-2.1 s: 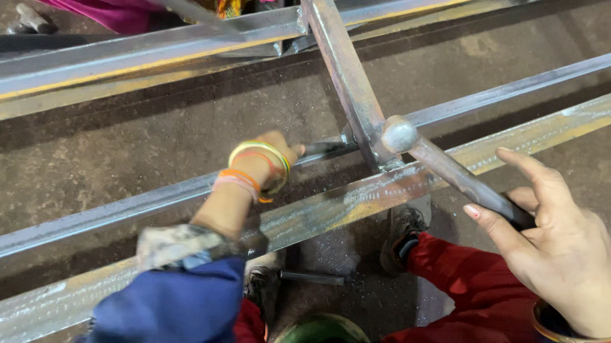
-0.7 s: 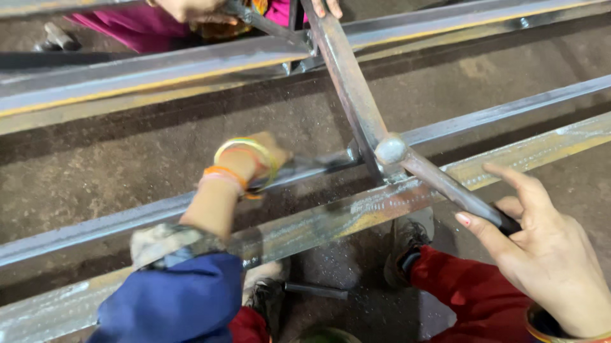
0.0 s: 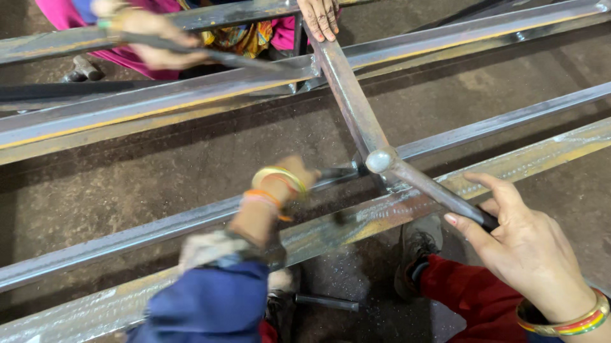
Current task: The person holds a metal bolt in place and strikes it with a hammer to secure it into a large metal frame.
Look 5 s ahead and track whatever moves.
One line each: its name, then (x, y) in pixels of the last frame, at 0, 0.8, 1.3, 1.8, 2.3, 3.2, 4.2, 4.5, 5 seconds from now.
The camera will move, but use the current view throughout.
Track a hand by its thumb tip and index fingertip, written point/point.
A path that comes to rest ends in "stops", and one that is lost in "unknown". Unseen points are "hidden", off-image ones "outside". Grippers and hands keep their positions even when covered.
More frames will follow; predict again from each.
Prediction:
metal T-shaped hammer: (425, 186) (426, 186) (425, 182) (417, 185) (410, 183) (375, 163) (378, 162) (424, 147) (428, 162)
long chisel-tipped metal bolt: (317, 175) (288, 170) (331, 155) (328, 163) (329, 157) (334, 154) (334, 151) (321, 145) (334, 151)
left hand: (312, 170)/(294, 168) (285, 168)/(268, 168) (327, 148)/(313, 153) (330, 152)/(311, 157) (337, 153)/(317, 150) (347, 151)/(335, 145) (348, 147)/(339, 144) (329, 138)/(322, 137) (344, 148)/(341, 140)
right hand: (449, 221)/(473, 179) (458, 222)/(485, 178) (452, 220)/(474, 174) (448, 221)/(471, 177) (435, 218)/(457, 172) (402, 197)/(403, 165) (402, 193)/(408, 162) (437, 187)/(456, 155) (445, 202)/(469, 166)

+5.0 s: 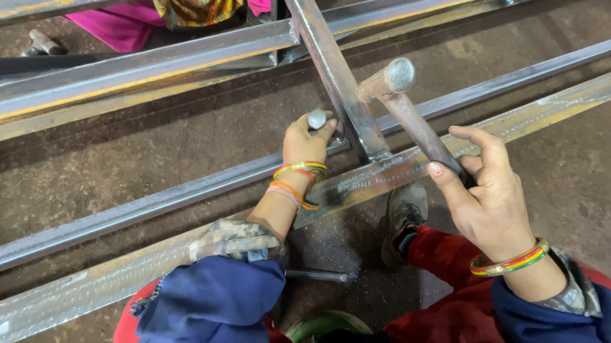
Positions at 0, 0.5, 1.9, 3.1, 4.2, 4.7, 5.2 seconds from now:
metal T-shaped hammer: (416, 128) (364, 132) (399, 50) (402, 72) (407, 56) hidden hidden
long chisel-tipped metal bolt: (323, 125) (326, 126) (328, 109) (334, 100) (324, 106) (162, 23) (162, 193)
left hand: (333, 120)/(330, 113) (339, 122)/(330, 117) (345, 99)/(328, 106) (349, 92)/(331, 98) (335, 100)/(319, 102) outside (118, 154)/(116, 174)
right hand: (434, 168)/(458, 130) (394, 169)/(397, 135) (408, 102)/(424, 67) (417, 121)/(428, 78) (418, 104)/(432, 63) (392, 154)/(411, 124) (381, 199)/(389, 177)

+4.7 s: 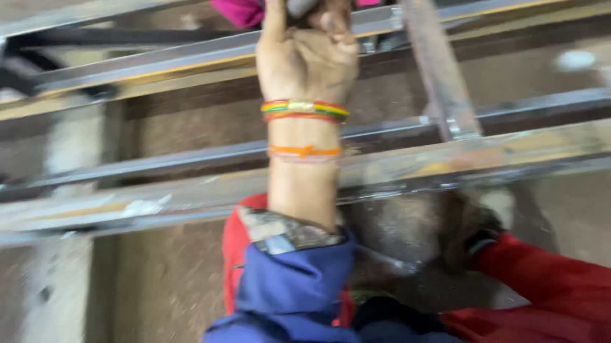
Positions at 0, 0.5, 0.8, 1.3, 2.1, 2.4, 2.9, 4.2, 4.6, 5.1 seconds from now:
metal T-shaped hammer: hidden hidden hidden (583, 294) (583, 294) (583, 294) (583, 294) (535, 217) (513, 163) (512, 190)
long chisel-tipped metal bolt: (302, 8) (275, 140) (295, 137) (366, 163) (368, 214) (374, 212) (344, 236) (337, 84) (347, 69) (347, 96)
left hand: outside (251, 107)/(251, 118) (259, 112)/(267, 120) (327, 138)/(345, 144) (348, 180)/(355, 185) (357, 177)/(363, 186) (345, 217)/(352, 222) (310, 38)/(313, 39) (329, 35)/(335, 46) (337, 85)/(331, 79)
right hand: (477, 136)/(504, 108) (458, 178)/(471, 158) (477, 192)/(485, 178) (362, 332)/(370, 318) (372, 310)/(381, 298) outside/(363, 331) outside (503, 184)/(508, 187) (497, 181)/(501, 190) (482, 198)/(490, 207)

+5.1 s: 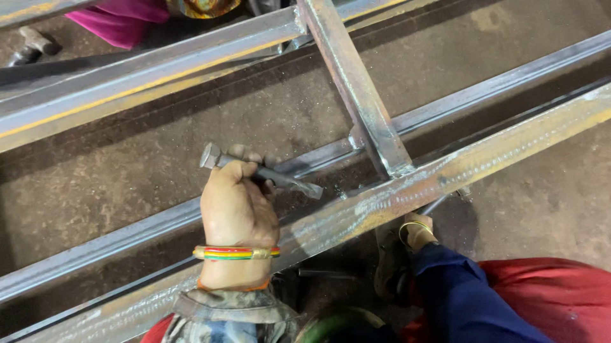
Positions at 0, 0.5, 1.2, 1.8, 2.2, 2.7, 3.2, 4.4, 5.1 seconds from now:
metal T-shaped hammer: (434, 204) (471, 207) outside (526, 60) (531, 68) (499, 78) (442, 87) (409, 102) (466, 71)
long chisel-tipped metal bolt: (262, 172) (262, 158) (336, 90) (354, 93) (343, 92) (350, 102) (354, 107) (357, 113) (354, 112)
left hand: (244, 162)/(235, 149) (258, 149)/(245, 129) (341, 78)/(339, 62) (360, 89)/(359, 79) (349, 90)/(348, 80) (354, 100)/(354, 88) (352, 114)/(345, 106) (359, 131)/(352, 110) (360, 128)/(354, 110)
right hand: (408, 209)/(416, 216) (472, 190)/(468, 189) (596, 58)/(604, 69) (493, 90)/(499, 94) (495, 100)/(505, 99) (472, 107)/(482, 98) (442, 117)/(450, 101) (424, 123)/(425, 87) (446, 105)/(462, 80)

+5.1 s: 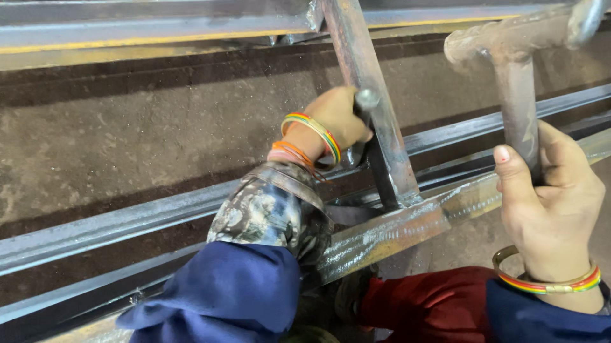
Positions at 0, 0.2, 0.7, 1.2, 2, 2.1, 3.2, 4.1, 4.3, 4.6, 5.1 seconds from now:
metal T-shaped hammer: (519, 112) (545, 109) (480, 135) (448, 123) (505, 106) (506, 102) (460, 116) (483, 104) (434, 127) (485, 112) (477, 117)
right hand: (499, 149)/(520, 124) (513, 156)/(535, 125) (475, 168)/(481, 142) (461, 158)/(470, 137) (482, 140)/(491, 115) (481, 141)/(490, 115) (450, 146)/(466, 118) (474, 140)/(492, 110) (446, 158)/(456, 126) (476, 144)/(492, 111) (474, 143)/(492, 111)

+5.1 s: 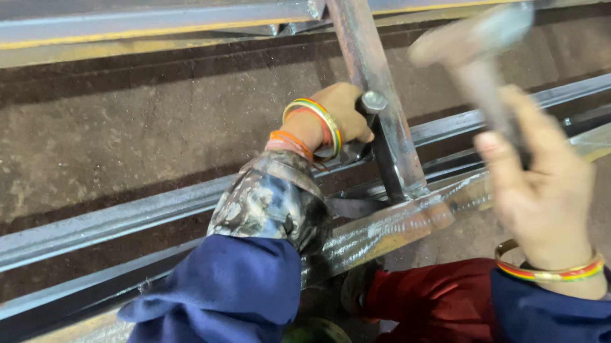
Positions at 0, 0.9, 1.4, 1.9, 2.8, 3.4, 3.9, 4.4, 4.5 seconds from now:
metal T-shaped hammer: (489, 100) (459, 112) (447, 119) (538, 96) (502, 93) (501, 76) (440, 113) (442, 107) (467, 96)
long chisel-tipped metal bolt: (367, 120) (370, 119) (363, 113) (366, 110) (367, 107) (364, 113) stops
left hand: (367, 135)/(358, 110) (369, 136)/(359, 112) (368, 131)/(361, 110) (369, 125)/(362, 101) (376, 116)/(363, 90) (371, 129)/(363, 107) (370, 131)/(362, 108) (370, 127)/(362, 103) (369, 127)/(362, 103)
right hand: (485, 128)/(505, 93) (479, 144)/(488, 106) (459, 153)/(469, 114) (508, 140)/(522, 96) (500, 136)/(520, 88) (494, 123)/(517, 72) (459, 144)/(465, 98) (461, 142)/(461, 116) (477, 137)/(474, 119)

